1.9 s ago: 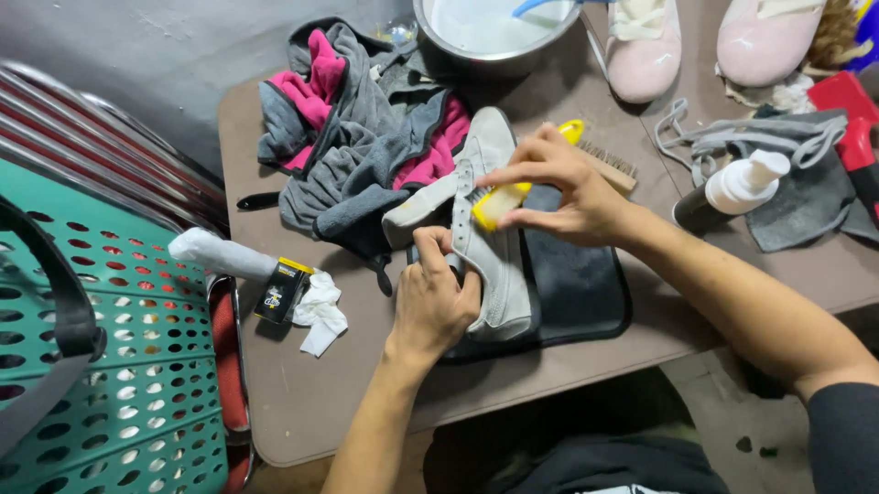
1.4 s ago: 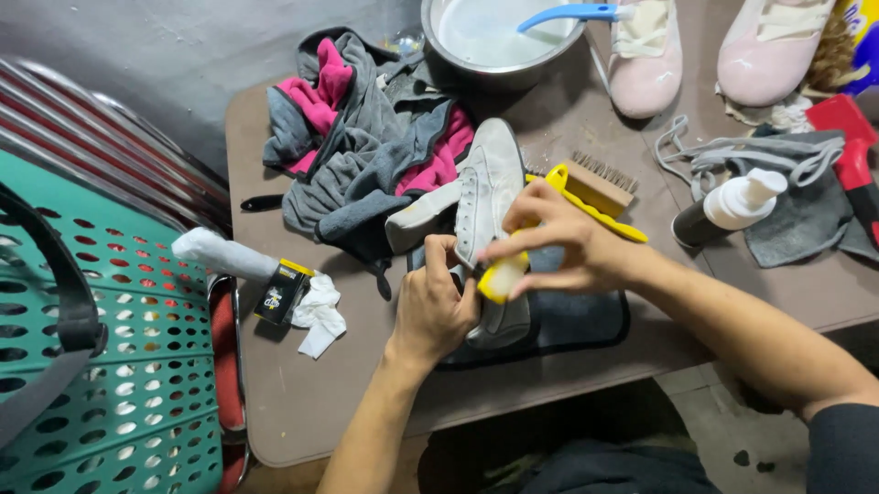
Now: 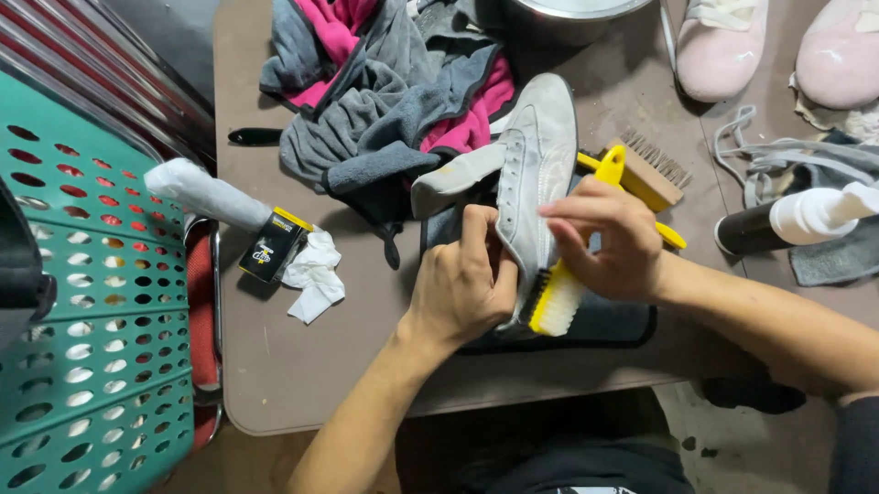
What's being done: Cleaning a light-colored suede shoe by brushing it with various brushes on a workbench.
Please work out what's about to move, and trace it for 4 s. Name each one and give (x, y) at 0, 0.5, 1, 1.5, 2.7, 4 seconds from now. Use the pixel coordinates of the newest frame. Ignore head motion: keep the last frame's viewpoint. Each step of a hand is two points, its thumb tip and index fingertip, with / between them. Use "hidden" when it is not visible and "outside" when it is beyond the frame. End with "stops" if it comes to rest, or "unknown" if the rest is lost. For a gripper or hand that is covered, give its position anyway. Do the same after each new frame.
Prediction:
yellow double-sided suede brush: (570, 268) (572, 263) (569, 265) (571, 259) (569, 227) (562, 197)
right hand: (551, 224)/(541, 211) (561, 225)/(552, 216) (544, 227)/(530, 221) (549, 218)/(534, 217) (543, 185)/(524, 186) (551, 148)/(535, 126)

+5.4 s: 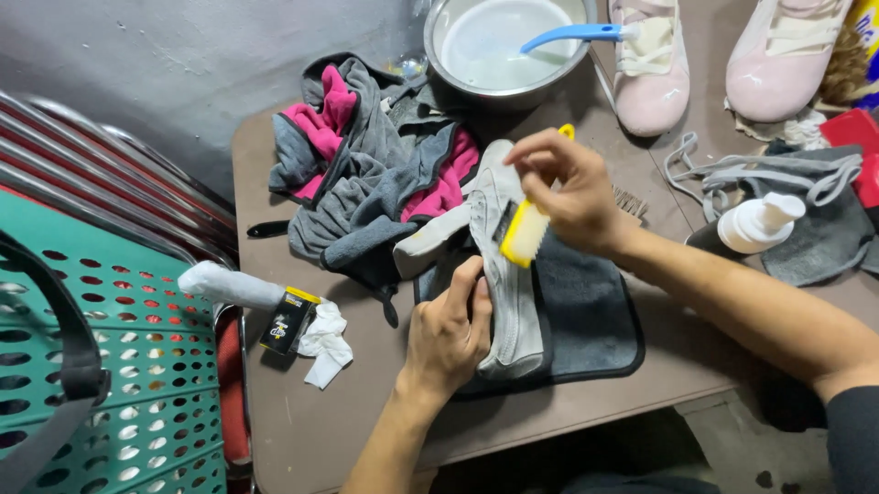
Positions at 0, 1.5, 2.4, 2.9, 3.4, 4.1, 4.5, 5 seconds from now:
yellow double-sided suede brush: (533, 213) (530, 213) (532, 213) (528, 214) (528, 239) (526, 257) (538, 284) (524, 276)
left hand: (479, 286)/(489, 263) (479, 289)/(491, 263) (478, 286)/(490, 260) (473, 287)/(487, 264) (478, 289)/(490, 265) (470, 311)/(471, 276) (464, 316)/(460, 265) (474, 312)/(469, 308)
right hand: (523, 176)/(504, 158) (519, 171)/(500, 159) (519, 171)/(502, 159) (510, 177)/(495, 169) (505, 196)/(491, 188) (544, 264)/(517, 221) (548, 301)/(506, 237) (525, 290)/(507, 236)

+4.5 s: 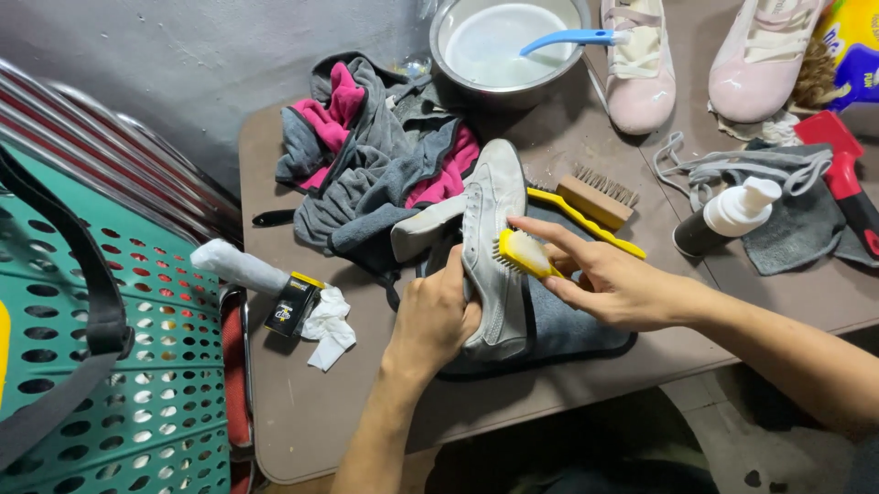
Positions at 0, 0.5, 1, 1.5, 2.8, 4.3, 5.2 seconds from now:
light grey suede shoe: (492, 247) (493, 241) (496, 239) (495, 222) (469, 229) (490, 224) (504, 225)
yellow double-sided suede brush: (538, 262) (525, 258) (530, 253) (534, 254) (489, 280) (512, 265) (518, 274)
left hand: (467, 297)/(464, 249) (475, 296)/(471, 292) (481, 300)/(478, 297) (476, 257)/(501, 229) (459, 202)/(466, 198) (445, 206)/(491, 192) (433, 214)/(508, 202)
right hand: (548, 279)/(508, 218) (525, 272)/(509, 219) (524, 269)/(505, 213) (519, 265)/(501, 215) (480, 289)/(460, 262) (510, 282)/(483, 248) (515, 286)/(485, 265)

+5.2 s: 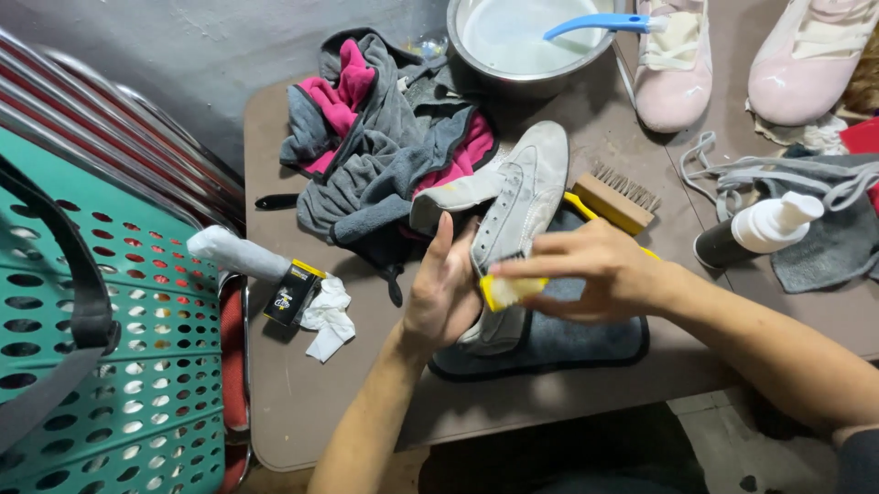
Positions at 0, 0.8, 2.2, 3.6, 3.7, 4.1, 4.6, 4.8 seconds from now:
yellow double-sided suede brush: (526, 285) (530, 290) (516, 306) (534, 257) (535, 266) (538, 269) (545, 259) (556, 222)
left hand: (438, 214)/(519, 204) (441, 223)/(514, 205) (424, 210)/(512, 195) (458, 229)/(523, 206) (471, 236)/(522, 201) (486, 249)/(516, 198) (486, 270)/(495, 209) (460, 237)/(526, 199)
right hand: (522, 296)/(491, 274) (526, 299)/(496, 278) (513, 320)/(485, 291) (514, 276)/(493, 239) (523, 285)/(498, 250) (528, 287)/(503, 253) (527, 271)/(504, 230) (539, 237)/(522, 198)

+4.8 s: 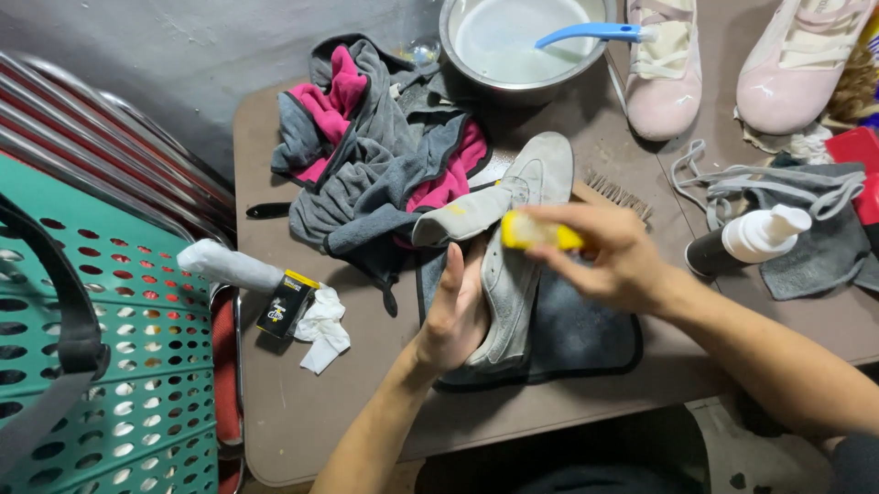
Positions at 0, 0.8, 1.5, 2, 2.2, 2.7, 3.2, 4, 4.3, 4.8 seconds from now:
light grey suede shoe: (516, 252) (512, 237) (516, 236) (509, 238) (508, 239) (501, 237) (506, 243) (507, 242) (509, 243) (522, 237)
yellow double-sided suede brush: (552, 235) (533, 269) (528, 271) (520, 308) (525, 301) (529, 280) (515, 351) (506, 367) (515, 340) (545, 266)
left hand: (457, 250)/(522, 212) (443, 247)/(508, 225) (440, 236)/(495, 214) (424, 229)/(509, 209) (426, 234)/(510, 214) (427, 230)/(510, 207) (426, 226)/(510, 210) (428, 228)/(511, 211) (428, 230)/(511, 211) (444, 240)/(518, 221)
right hand: (536, 250)/(519, 211) (510, 284)/(490, 246) (521, 286)/(496, 255) (515, 320)/(488, 296) (512, 320)/(487, 286) (519, 296)/(500, 261) (508, 362)/(482, 338) (505, 371)/(477, 355) (514, 350)/(486, 332) (532, 286)/(509, 244)

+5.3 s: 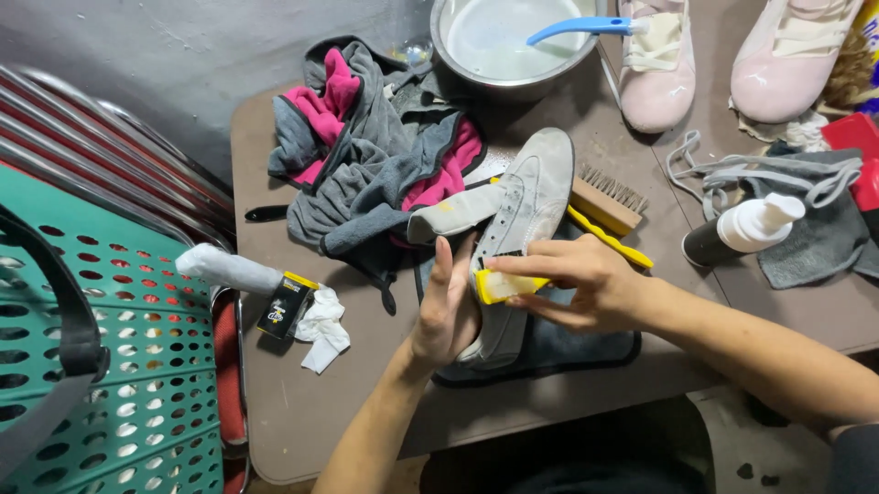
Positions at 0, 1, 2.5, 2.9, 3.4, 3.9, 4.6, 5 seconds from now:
yellow double-sided suede brush: (523, 281) (548, 221) (538, 233) (536, 235) (541, 218) (536, 231) (537, 226) (532, 233)
left hand: (446, 246)/(494, 210) (507, 249)/(524, 236) (507, 261)/(495, 216) (505, 261)/(492, 213) (510, 260)/(496, 213) (520, 267)/(497, 211) (513, 267)/(491, 211) (513, 269)/(493, 213)
right hand: (514, 298)/(490, 264) (535, 235)/(524, 194) (524, 234)/(510, 194) (528, 233)/(517, 193) (533, 226)/(523, 186) (519, 243)/(508, 201) (525, 243)/(512, 203) (514, 244)/(501, 200)

